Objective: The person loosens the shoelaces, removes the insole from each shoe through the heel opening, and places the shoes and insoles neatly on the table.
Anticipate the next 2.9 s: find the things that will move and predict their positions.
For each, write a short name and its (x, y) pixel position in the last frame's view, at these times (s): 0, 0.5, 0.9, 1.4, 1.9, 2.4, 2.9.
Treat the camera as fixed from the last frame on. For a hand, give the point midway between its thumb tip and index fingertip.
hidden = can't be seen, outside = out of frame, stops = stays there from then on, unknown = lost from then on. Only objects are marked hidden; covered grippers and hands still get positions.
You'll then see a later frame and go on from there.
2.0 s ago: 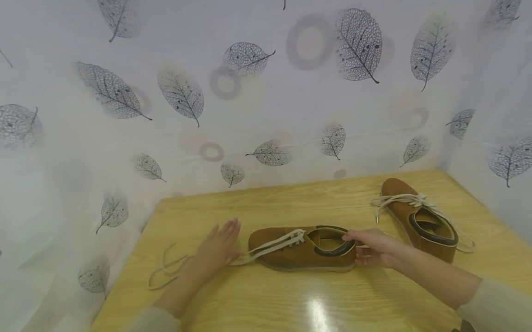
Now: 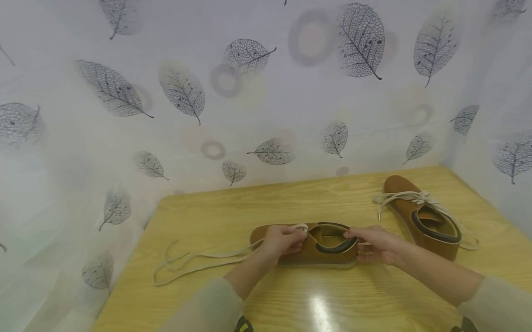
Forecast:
left hand: (306, 236) (301, 241) (303, 234) (302, 238) (306, 235) (294, 227) (281, 211)

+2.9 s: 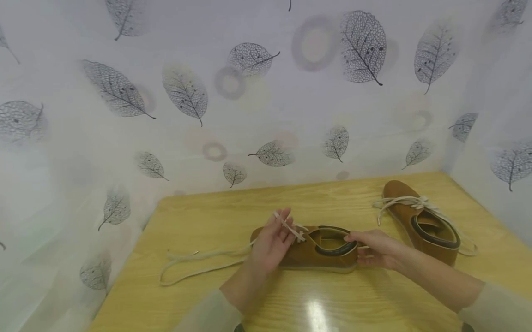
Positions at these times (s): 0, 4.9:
white shoelace: (244, 256) (229, 260)
left hand: (282, 213) (244, 210)

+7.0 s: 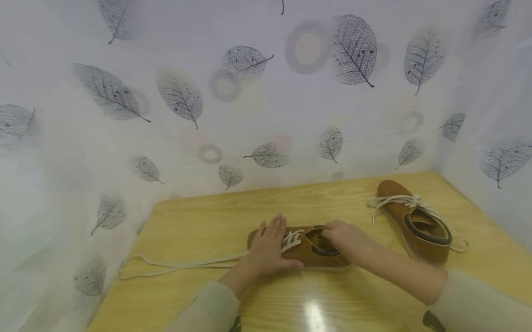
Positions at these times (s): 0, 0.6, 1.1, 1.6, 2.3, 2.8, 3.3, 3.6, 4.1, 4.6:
tan insole: hidden hidden (320, 239) (326, 238) (342, 229) (342, 230) (347, 226) (349, 224) (360, 221) (360, 219)
right hand: (331, 243) (328, 248) (322, 241) (324, 227) (357, 217) (345, 217) (343, 240) (350, 238) (362, 232) (347, 235)

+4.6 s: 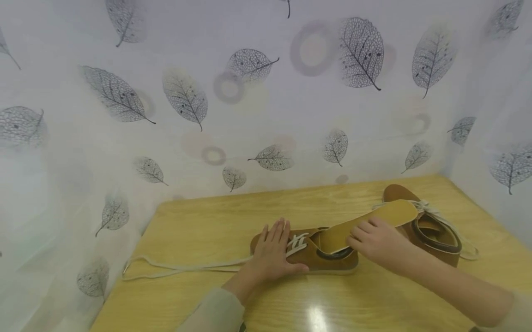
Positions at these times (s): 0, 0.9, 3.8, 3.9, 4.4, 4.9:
tan insole: (366, 224) (395, 226) (498, 291) stops
right hand: (352, 241) (393, 239) (439, 268) (432, 266) (375, 241) (342, 230)

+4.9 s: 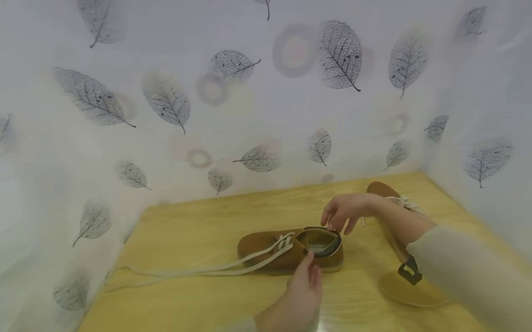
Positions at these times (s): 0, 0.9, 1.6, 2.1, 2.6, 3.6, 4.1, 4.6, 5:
brown lace-up shoe: (293, 252) (281, 254) (258, 257) (239, 254) (223, 249) (197, 241) (191, 240) stops
white shoelace: (226, 270) (226, 270) (220, 273) (209, 259) (206, 236) (186, 228) (183, 225) stops
left hand: (312, 256) (291, 267) (269, 265) (232, 262) unknown
right hand: (327, 228) (306, 240) (281, 249) (258, 254) (235, 255) (202, 248) (195, 246) (220, 249) (234, 250)

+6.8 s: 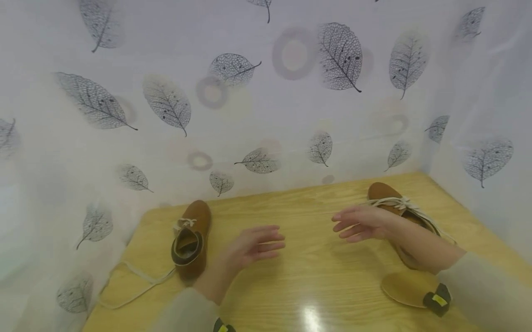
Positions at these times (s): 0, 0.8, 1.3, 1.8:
left hand: (276, 231) (319, 222) (364, 228) (403, 243)
right hand: (335, 219) (386, 208) (427, 207) (425, 226)

